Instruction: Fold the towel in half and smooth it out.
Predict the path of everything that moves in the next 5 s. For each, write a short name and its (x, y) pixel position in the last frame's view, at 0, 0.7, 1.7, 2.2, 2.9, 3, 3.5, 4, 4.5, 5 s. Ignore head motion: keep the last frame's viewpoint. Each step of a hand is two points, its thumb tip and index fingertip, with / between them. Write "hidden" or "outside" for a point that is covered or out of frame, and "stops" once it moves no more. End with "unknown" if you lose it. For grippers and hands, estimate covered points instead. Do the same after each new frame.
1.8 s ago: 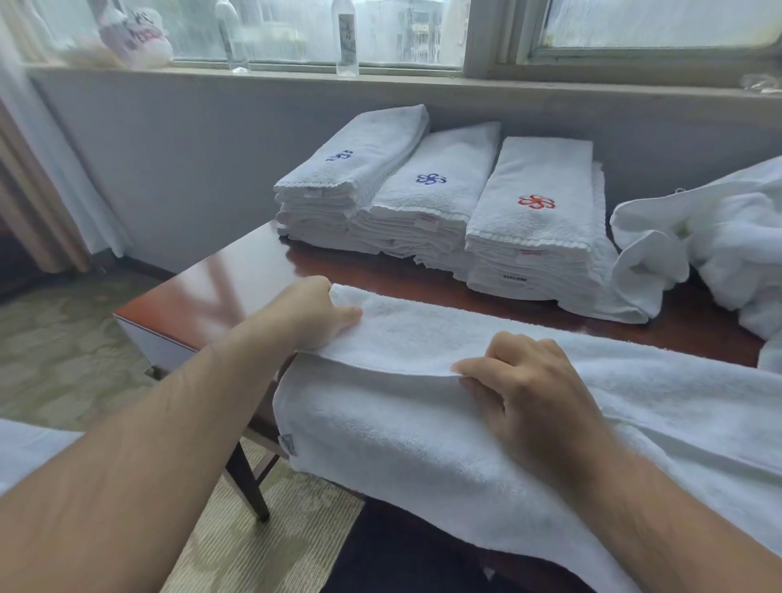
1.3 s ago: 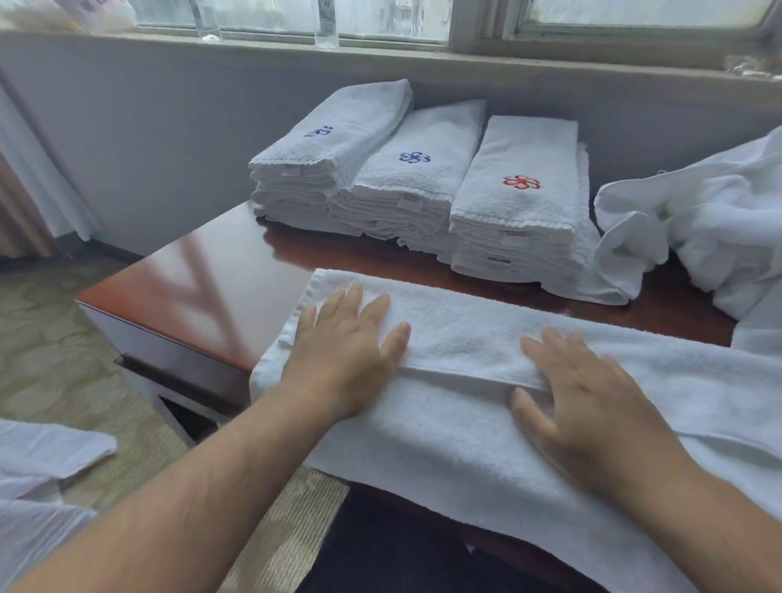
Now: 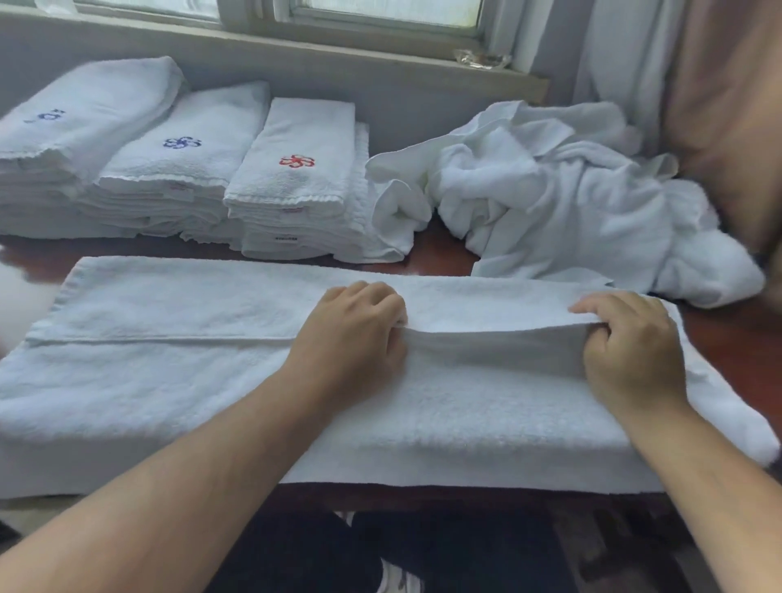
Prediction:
white towel with red flower logo: (409, 373) (353, 349) (319, 359) (321, 367) (320, 355) (322, 348) (330, 306) (404, 337) (391, 346) (435, 327)
left hand: (391, 332)/(391, 327) (489, 346)/(517, 343) (512, 370)/(516, 330) (515, 375)/(508, 362) (539, 416)/(537, 397) (542, 369)/(529, 369) (558, 285)/(499, 285) (530, 282)/(481, 275) (497, 294)/(471, 282) (211, 289)/(223, 291)
right hand: (610, 332)/(577, 309) (744, 366)/(697, 320) (653, 317)/(643, 332) (575, 477)/(600, 403) (643, 378)/(656, 376) (656, 386)/(656, 365) (746, 335)/(756, 330) (681, 290)/(682, 300) (634, 309)/(663, 295) (301, 372)/(320, 330)

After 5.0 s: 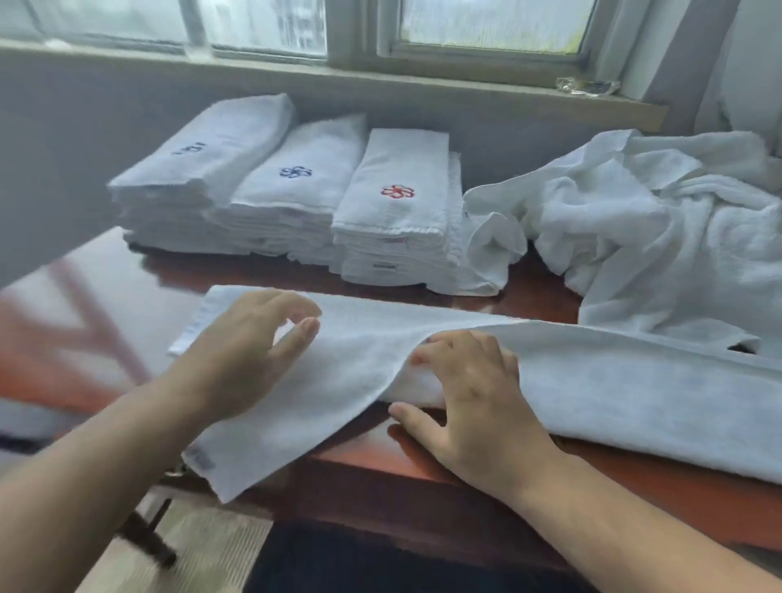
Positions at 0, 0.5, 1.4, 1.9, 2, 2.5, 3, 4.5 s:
white towel with red flower logo: (538, 379) (457, 370) (455, 351) (436, 376) (432, 371) (448, 380) (498, 362) (469, 368)
left hand: (315, 317)/(321, 318) (189, 336)/(228, 327) (172, 316)/(166, 341) (167, 319)/(162, 327) (169, 322)/(163, 306) (252, 325)/(263, 290) (305, 337)/(309, 295) (198, 305)/(149, 303)
right hand: (394, 409)/(412, 366) (302, 372)/(315, 372) (340, 291)/(350, 304) (352, 301)/(364, 313) (358, 306)/(367, 313) (358, 307)/(367, 310) (366, 339)/(364, 316) (308, 345)/(294, 327)

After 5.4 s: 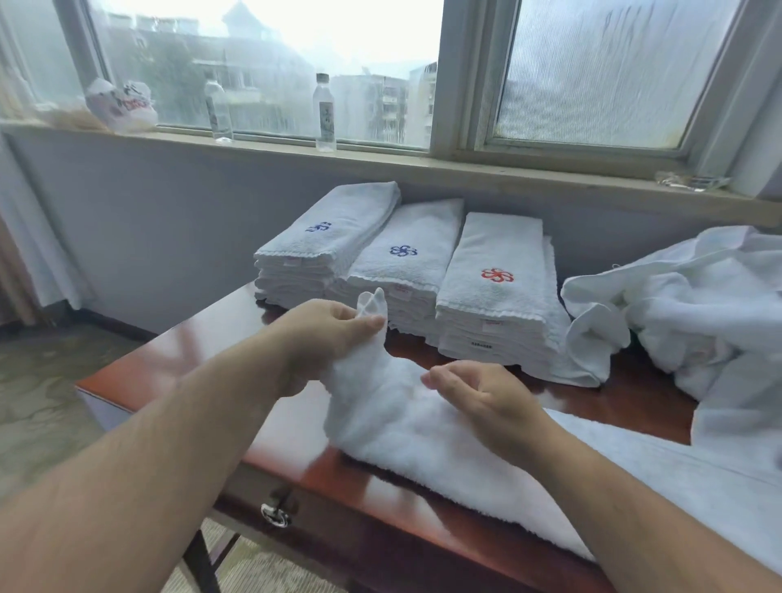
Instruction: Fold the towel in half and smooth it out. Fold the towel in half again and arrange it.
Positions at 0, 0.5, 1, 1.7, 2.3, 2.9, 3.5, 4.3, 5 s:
white towel with red flower logo: (599, 471) (641, 500) (613, 468) outside outside outside (635, 438) (450, 238) (412, 241)
left hand: (386, 319)/(373, 342) (496, 386)/(538, 376) (523, 396)/(534, 359) outside/(757, 455) outside/(754, 463) (653, 474)/(607, 472) (567, 323)/(561, 294) (407, 307)/(423, 288) (379, 218)/(384, 238)
right hand: (429, 368)/(428, 395) (593, 356)/(507, 376) (642, 422)/(615, 411) outside outside (719, 468)/(707, 443) (606, 395)/(596, 365) (482, 146)/(484, 145) (446, 165)/(446, 176)

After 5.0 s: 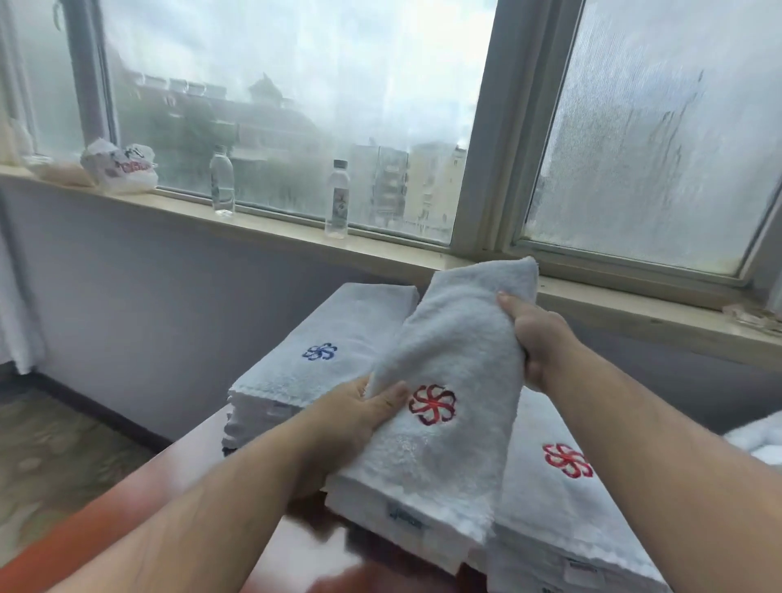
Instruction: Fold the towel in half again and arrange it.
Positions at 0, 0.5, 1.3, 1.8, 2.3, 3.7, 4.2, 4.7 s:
white towel with red flower logo: (446, 391) (427, 381) (435, 378) (434, 385) (431, 366) (425, 359) stops
white terry towel: (760, 437) (760, 437) (760, 437) (760, 437) (760, 437) (760, 437) outside outside
left hand: (413, 381)/(415, 401) (387, 360)/(373, 373) (457, 402)/(401, 349) (457, 411)/(403, 352) (458, 413)/(423, 370) (764, 575)/(696, 488) (760, 575)/(758, 578) outside
right hand: (491, 293)/(486, 302) (463, 328)/(464, 339) (439, 310)/(450, 315) (436, 323)/(447, 317) (496, 399)/(496, 411) outside outside outside

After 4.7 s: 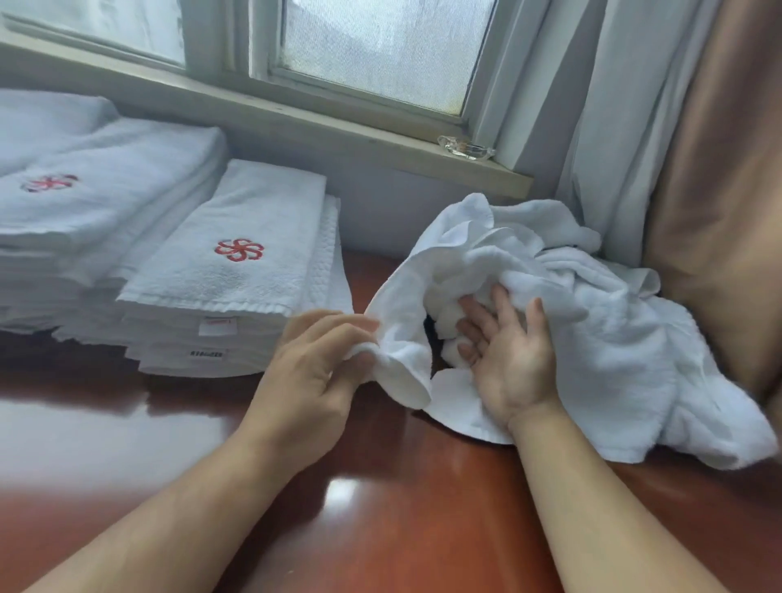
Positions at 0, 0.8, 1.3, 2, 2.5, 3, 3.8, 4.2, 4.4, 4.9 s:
white terry towel: (409, 293) (414, 295) (356, 348) (343, 383) (334, 394) (364, 407) (326, 427) (359, 429) (360, 470) (293, 494)
left hand: (369, 350)/(383, 353) (391, 367)/(370, 362) (325, 356)/(298, 346) (244, 496)/(245, 474) (245, 477)/(266, 455) (267, 491)/(306, 395) (311, 441)/(297, 388) (334, 458)/(299, 340) (410, 578)/(401, 413) (414, 507)/(350, 493)
right hand: (532, 293)/(481, 276) (490, 299)/(424, 295) (460, 310)/(424, 337) (422, 309)/(447, 304) (340, 324)/(353, 323) (452, 329)/(427, 344) (385, 322)/(411, 327) (581, 353)/(620, 377) (604, 431)/(618, 442) (558, 486)/(556, 498)

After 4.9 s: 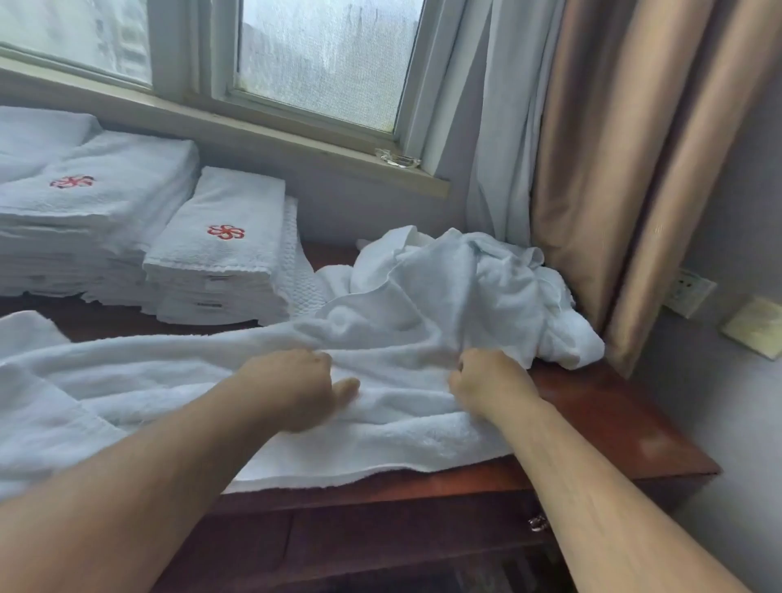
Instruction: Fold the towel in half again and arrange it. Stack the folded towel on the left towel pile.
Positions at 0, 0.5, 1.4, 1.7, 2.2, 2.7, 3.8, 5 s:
white terry towel: (281, 397) (314, 416) (329, 377) (309, 410) (307, 397) (260, 420) (312, 419) (267, 416)
left hand: (364, 375)/(323, 385) (358, 376)/(347, 370) outside (116, 379)/(134, 346) (140, 375)/(109, 341) (375, 360)/(380, 330) (400, 372)/(397, 333) (361, 340)/(354, 340)
right hand: (459, 372)/(460, 382) (470, 360)/(482, 380) (162, 371)/(193, 346) (174, 388)/(196, 373) (213, 391)/(231, 358) (452, 359)/(466, 365) (508, 366)/(502, 373) (513, 325)/(503, 329)

